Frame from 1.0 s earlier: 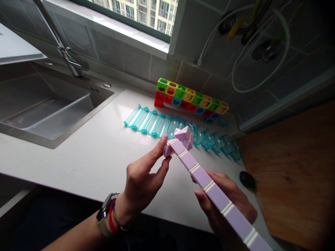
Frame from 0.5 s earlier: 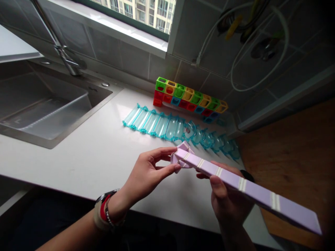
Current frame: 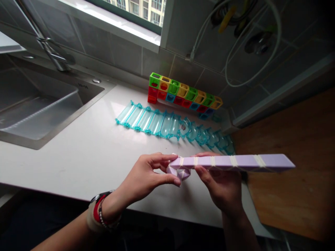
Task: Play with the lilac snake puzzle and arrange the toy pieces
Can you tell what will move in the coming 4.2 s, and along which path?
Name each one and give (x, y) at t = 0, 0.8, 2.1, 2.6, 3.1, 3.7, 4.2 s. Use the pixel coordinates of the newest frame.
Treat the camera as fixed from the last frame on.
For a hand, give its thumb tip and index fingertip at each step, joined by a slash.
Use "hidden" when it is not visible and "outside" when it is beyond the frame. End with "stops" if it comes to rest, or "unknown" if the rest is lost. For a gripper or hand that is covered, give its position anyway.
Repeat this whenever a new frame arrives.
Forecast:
lilac snake puzzle: (202, 162) (204, 172) (199, 169) (195, 175) (188, 167) (184, 172) (188, 166)
left hand: (183, 183)/(181, 158) (181, 172)/(182, 163) (180, 169)/(180, 157) (181, 176)/(179, 163) (177, 173)/(177, 157) (176, 167)/(175, 154) (177, 177)/(176, 163)
right hand: (195, 168)/(199, 157) (194, 177)/(197, 164) (193, 173)/(193, 164) (192, 181)/(189, 170) (186, 179)/(193, 164) (186, 185)/(189, 172) (194, 178)/(198, 160)

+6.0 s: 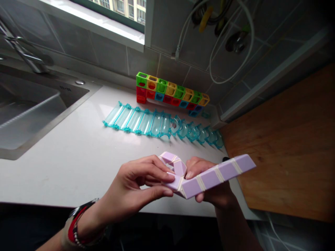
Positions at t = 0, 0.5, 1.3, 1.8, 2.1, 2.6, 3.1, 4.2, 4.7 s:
lilac snake puzzle: (182, 185) (175, 167) (167, 157) (169, 161) (167, 154) (168, 154) (173, 157) (165, 149) (164, 149)
left hand: (172, 191)/(178, 180) (162, 181)/(176, 177) (167, 168)/(162, 146) (168, 174)/(163, 155) (165, 163)/(158, 142) (164, 160)/(164, 146) (164, 164)/(168, 147) (167, 174)/(159, 141) (171, 173)/(161, 143)
right hand: (192, 204)/(187, 177) (194, 176)/(194, 161) (178, 174)/(182, 164) (174, 174)/(180, 164) (173, 177)/(178, 164) (189, 172)/(191, 159) (187, 177)/(183, 163) (184, 171)/(184, 160) (181, 172)/(189, 162)

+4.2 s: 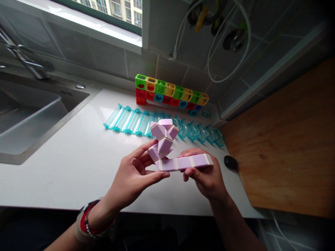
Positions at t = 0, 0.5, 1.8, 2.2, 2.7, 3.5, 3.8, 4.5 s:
lilac snake puzzle: (165, 149) (165, 149) (173, 157) (169, 170) (166, 171) (165, 161) (166, 160) (169, 165)
left hand: (168, 175)/(160, 142) (172, 173)/(162, 143) (170, 167)/(170, 170) (174, 196)/(170, 150) (171, 183)/(169, 155) (169, 179)/(161, 144) (166, 166)/(160, 142) (166, 167)/(159, 158)
right hand: (185, 171)/(184, 160) (182, 172)/(189, 161) (182, 174)/(185, 157) (186, 167)/(187, 157) (184, 175)/(183, 165) (181, 171)/(176, 161) (177, 169)/(173, 165) (177, 177)/(175, 170)

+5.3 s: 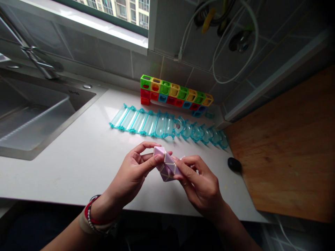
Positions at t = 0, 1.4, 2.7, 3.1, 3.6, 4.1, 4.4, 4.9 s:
left hand: (164, 155)/(158, 149) (167, 160)/(161, 149) (170, 165)/(163, 154) (168, 164)/(162, 153) (168, 167)/(168, 155) (170, 179)/(176, 163) (171, 178)/(179, 167) (172, 184)/(176, 166)
right hand: (179, 176)/(174, 159) (185, 172)/(186, 181) (188, 171)/(184, 172) (183, 171)/(180, 177) (184, 171)/(181, 168) (182, 179)/(180, 175) (185, 177)/(177, 172) (184, 178)/(186, 159)

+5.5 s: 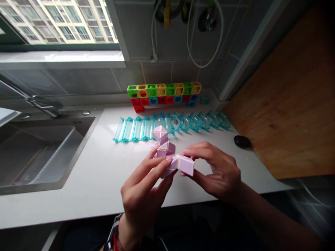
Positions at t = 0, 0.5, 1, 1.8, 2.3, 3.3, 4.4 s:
lilac snake puzzle: (167, 151) (168, 150) (165, 147) (181, 132) (158, 163) (160, 150) (165, 150)
left hand: (169, 173)/(175, 163) (170, 173)/(177, 165) (168, 174)/(180, 171) (154, 161)/(162, 160) (176, 172)/(175, 165) (177, 177)/(179, 173) (176, 179)/(177, 175)
right hand: (184, 173)/(182, 156) (185, 175)/(184, 162) (187, 167)/(188, 174) (197, 160)/(196, 170) (184, 158)/(189, 172) (192, 153)/(193, 166) (195, 168)/(188, 169)

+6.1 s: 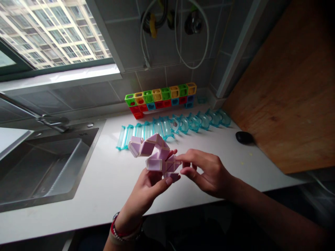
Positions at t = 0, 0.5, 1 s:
lilac snake puzzle: (159, 155) (135, 144) (97, 119)
left hand: (173, 177)/(173, 153) (152, 164)/(150, 148) (102, 133)/(94, 127)
right hand: (184, 169)/(177, 159) (184, 148)/(182, 151) (181, 157)/(181, 161)

